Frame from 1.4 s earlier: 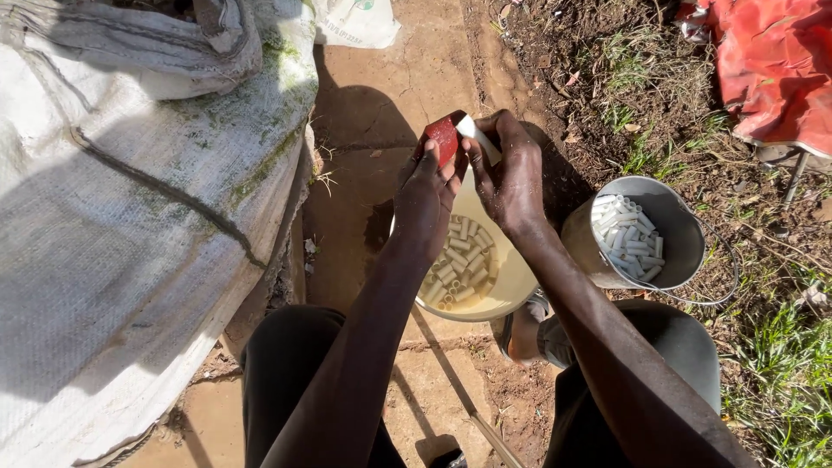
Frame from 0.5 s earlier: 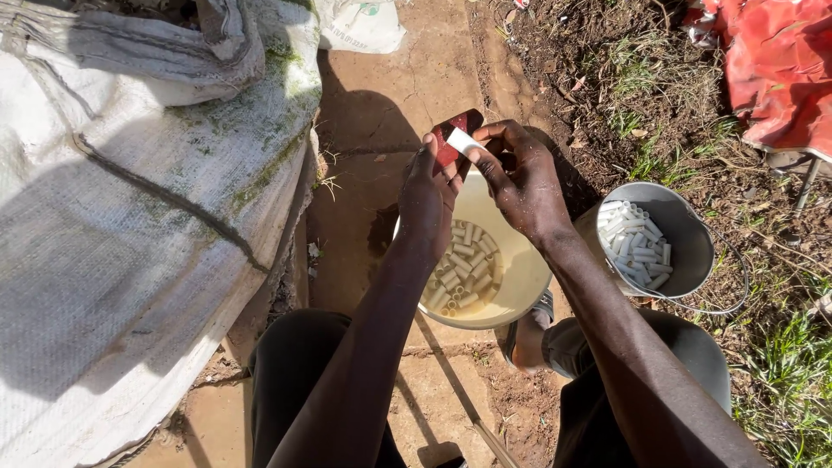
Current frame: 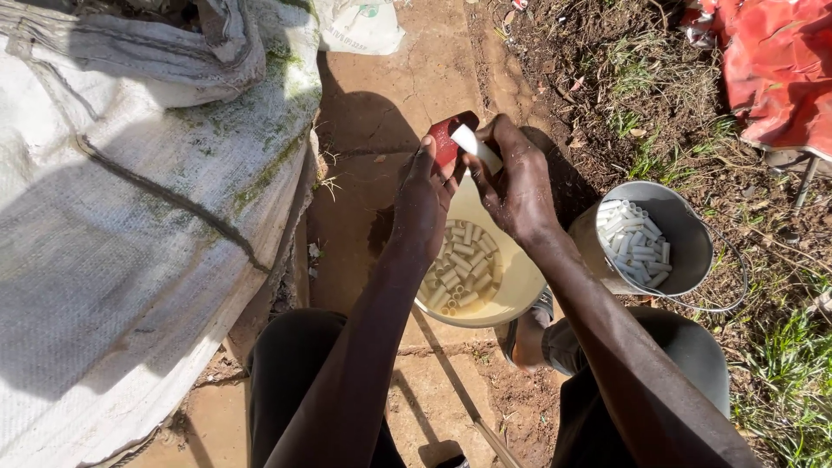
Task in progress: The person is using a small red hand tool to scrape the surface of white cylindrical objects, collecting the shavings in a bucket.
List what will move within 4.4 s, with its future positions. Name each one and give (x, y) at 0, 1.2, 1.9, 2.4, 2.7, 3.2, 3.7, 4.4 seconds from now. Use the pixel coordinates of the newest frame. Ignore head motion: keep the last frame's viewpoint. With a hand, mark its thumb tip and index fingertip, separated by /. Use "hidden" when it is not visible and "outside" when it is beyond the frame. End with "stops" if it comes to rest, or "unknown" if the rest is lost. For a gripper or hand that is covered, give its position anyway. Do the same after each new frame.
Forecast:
short white tube: (476, 148) (471, 152) (475, 152) (491, 142) (484, 144) (472, 154) (493, 139) (491, 144)
left hand: (423, 138)/(442, 137) (436, 145)/(442, 152) (441, 155)/(451, 161) (443, 156)/(451, 149) (441, 159)/(462, 150) (444, 145)/(465, 143) (446, 153)/(463, 148) (452, 157)/(457, 151)
right hand: (466, 151)/(475, 141) (454, 159)/(467, 143) (460, 158)/(470, 152) (473, 142)/(482, 141) (465, 141)/(474, 140) (456, 144)/(466, 148) (478, 133)/(482, 143) (476, 135)/(479, 146)

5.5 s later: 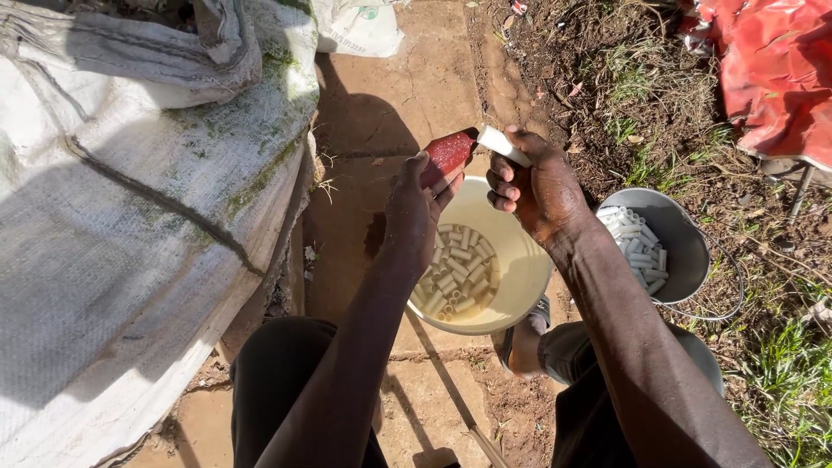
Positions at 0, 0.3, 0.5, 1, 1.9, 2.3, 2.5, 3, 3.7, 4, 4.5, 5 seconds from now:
red sandpaper piece: (449, 153) (448, 152) (447, 150) (445, 158) (457, 137) (451, 142) (444, 156) (436, 150) (443, 146) (441, 163) (439, 154) (437, 148)
short white tube: (503, 146) (504, 150) (501, 151) (487, 141) (488, 149) (470, 156) (476, 152) (462, 167) (455, 164) (469, 151) (499, 150) (481, 139)
left hand: (423, 152)/(422, 162) (422, 153)/(428, 158) (420, 153)/(426, 157) (431, 152)/(436, 155) (450, 149)/(452, 150) (439, 146)/(448, 151) (432, 158)/(432, 166) (418, 153)/(440, 147) (425, 158)/(438, 158) (430, 147)/(438, 154) (410, 148)/(427, 144) (414, 149)/(407, 164)
right hand: (509, 128)/(496, 138) (506, 131)/(500, 135) (503, 135)/(491, 132) (475, 147)/(476, 128) (486, 126)/(486, 138) (449, 145)/(454, 151) (456, 141)/(461, 146) (448, 154)/(455, 162) (436, 157)/(450, 159) (452, 144)/(461, 146) (503, 142)/(493, 144) (471, 147)/(474, 129)

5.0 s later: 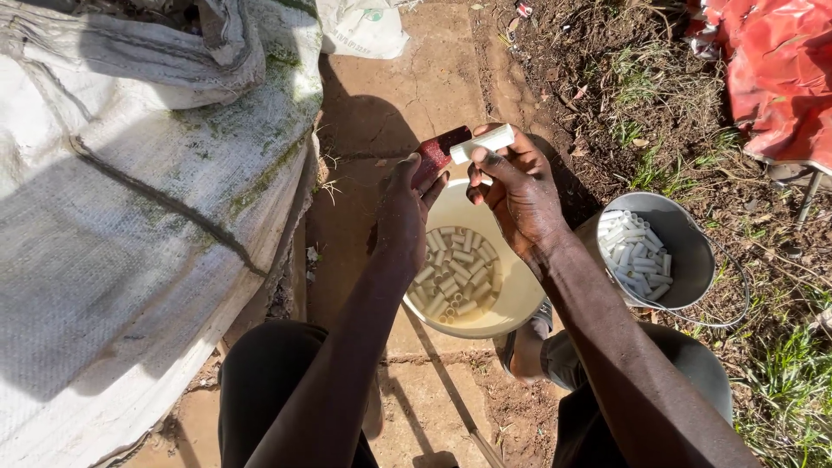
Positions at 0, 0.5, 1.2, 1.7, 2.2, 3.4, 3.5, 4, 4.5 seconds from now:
red sandpaper piece: (438, 153) (418, 161) (420, 150) (439, 158) (444, 156) (431, 158) (427, 168) (429, 164) (431, 160)
short white tube: (482, 144) (454, 164) (454, 156) (464, 154) (454, 174) (441, 176) (453, 159) (495, 148) (487, 145)
left hand: (415, 154)/(409, 169) (394, 145)/(415, 147) (413, 151)/(427, 148) (428, 162)/(442, 157) (427, 165)/(441, 172) (408, 167)/(429, 164) (409, 163)/(429, 164) (402, 162)/(415, 166) (405, 160)/(419, 163)
right hand: (472, 152)/(476, 134) (432, 170)/(455, 160) (442, 155)/(444, 141) (445, 146)/(449, 147) (433, 170)/(437, 171) (427, 178)/(435, 165) (440, 157)/(447, 151) (508, 136)/(490, 140) (497, 140)/(487, 143)

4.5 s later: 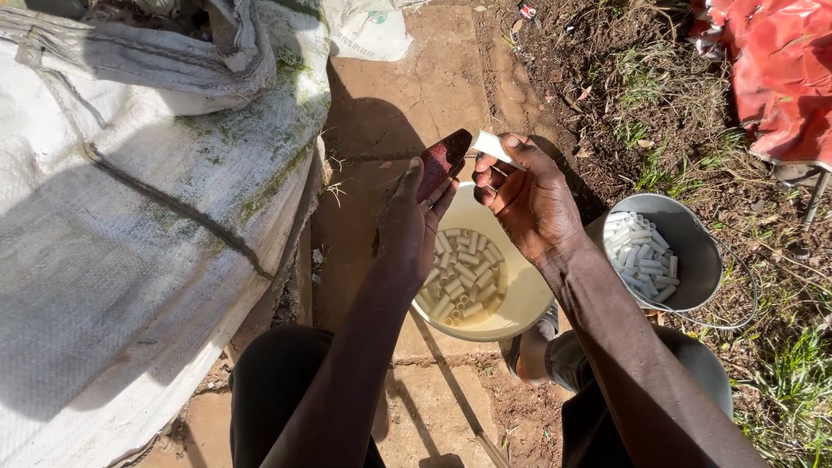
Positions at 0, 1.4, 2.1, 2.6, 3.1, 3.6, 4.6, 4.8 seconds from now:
red sandpaper piece: (439, 162) (448, 157) (454, 172) (451, 165) (447, 162) (451, 163) (451, 173) (453, 159)
short white tube: (497, 148) (468, 179) (495, 154) (485, 163) (456, 188) (493, 152) (473, 166) (467, 178)
left hand: (414, 163)/(427, 165) (429, 165)/(432, 170) (431, 169)/(432, 179) (435, 165)/(435, 170) (430, 168)/(437, 176) (429, 159)/(434, 163) (436, 162)/(457, 157) (437, 169)/(460, 165)
right hand: (506, 143)/(497, 146) (446, 179)/(450, 168) (492, 147)/(492, 153) (479, 165)/(484, 161) (439, 188)/(443, 176) (494, 149)/(492, 154) (472, 163)/(482, 162) (454, 183)/(463, 182)

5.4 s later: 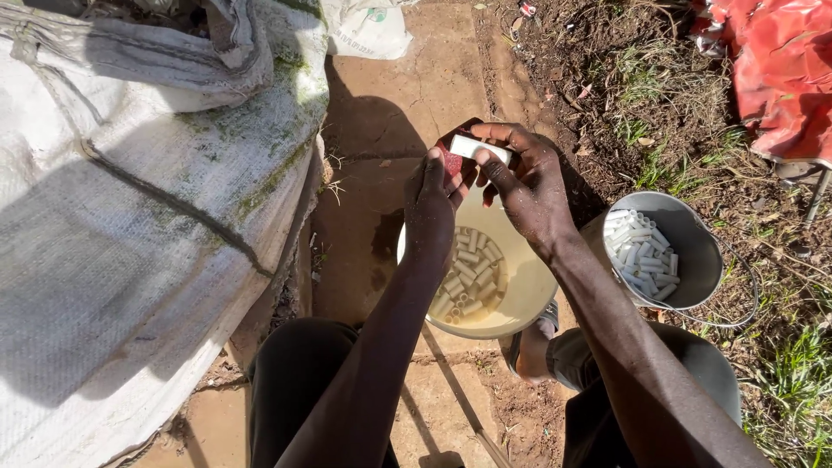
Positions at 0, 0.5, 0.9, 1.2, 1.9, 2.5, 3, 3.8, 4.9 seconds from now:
red sandpaper piece: (450, 157) (454, 140) (447, 138) (453, 146) (445, 169) (435, 197) (443, 202) (462, 234) (469, 189)
short white tube: (480, 151) (469, 162) (483, 151) (467, 173) (461, 242) hidden hidden (463, 210) (506, 182)
left hand: (432, 158)/(448, 153) (430, 151)/(442, 143) (428, 153)/(441, 143) (432, 158)/(448, 152) (426, 164)/(430, 169) (424, 197)/(432, 199) (438, 199)/(454, 204) (471, 249)/(470, 253) (462, 173)/(470, 185)
right hand: (479, 148)/(474, 131) (457, 167)/(461, 144) (484, 135)/(488, 143) (456, 181)/(460, 168) (457, 247)/(460, 244) (460, 288)/(464, 293) (478, 257)/(468, 263) (484, 234)/(486, 239) (511, 150)/(486, 195)

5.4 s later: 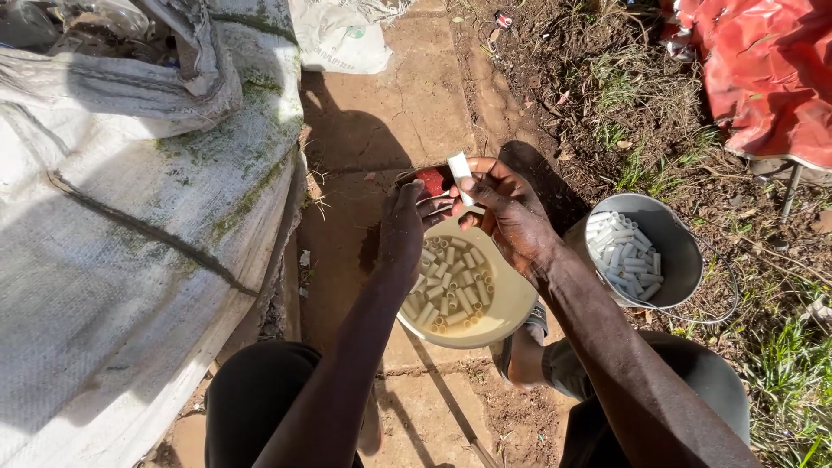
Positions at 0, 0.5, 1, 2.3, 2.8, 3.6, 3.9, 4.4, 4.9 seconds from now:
red sandpaper piece: (432, 181) (453, 165) (461, 175) (450, 173) (453, 180) (461, 166) (459, 171) (451, 164) (434, 164)
short white tube: (463, 179) (447, 188) (428, 189) (407, 183) (402, 183) (405, 184) (418, 182) (417, 178) (403, 173)
left hand: (419, 183)/(421, 187) (418, 186)/(428, 182) (440, 192)/(440, 183) (427, 172)/(431, 188) (424, 173)/(427, 186) (417, 190)/(424, 156) (431, 184)/(431, 156) (405, 164)/(420, 154) (395, 157)/(413, 148)
right hand: (463, 181)/(458, 169) (442, 204)/(452, 186) (436, 217)/(439, 207) (435, 175)/(437, 171) (439, 204)/(445, 147) (444, 167)/(445, 170) (439, 174)/(443, 178) (435, 160)/(442, 168) (420, 167)/(426, 160)

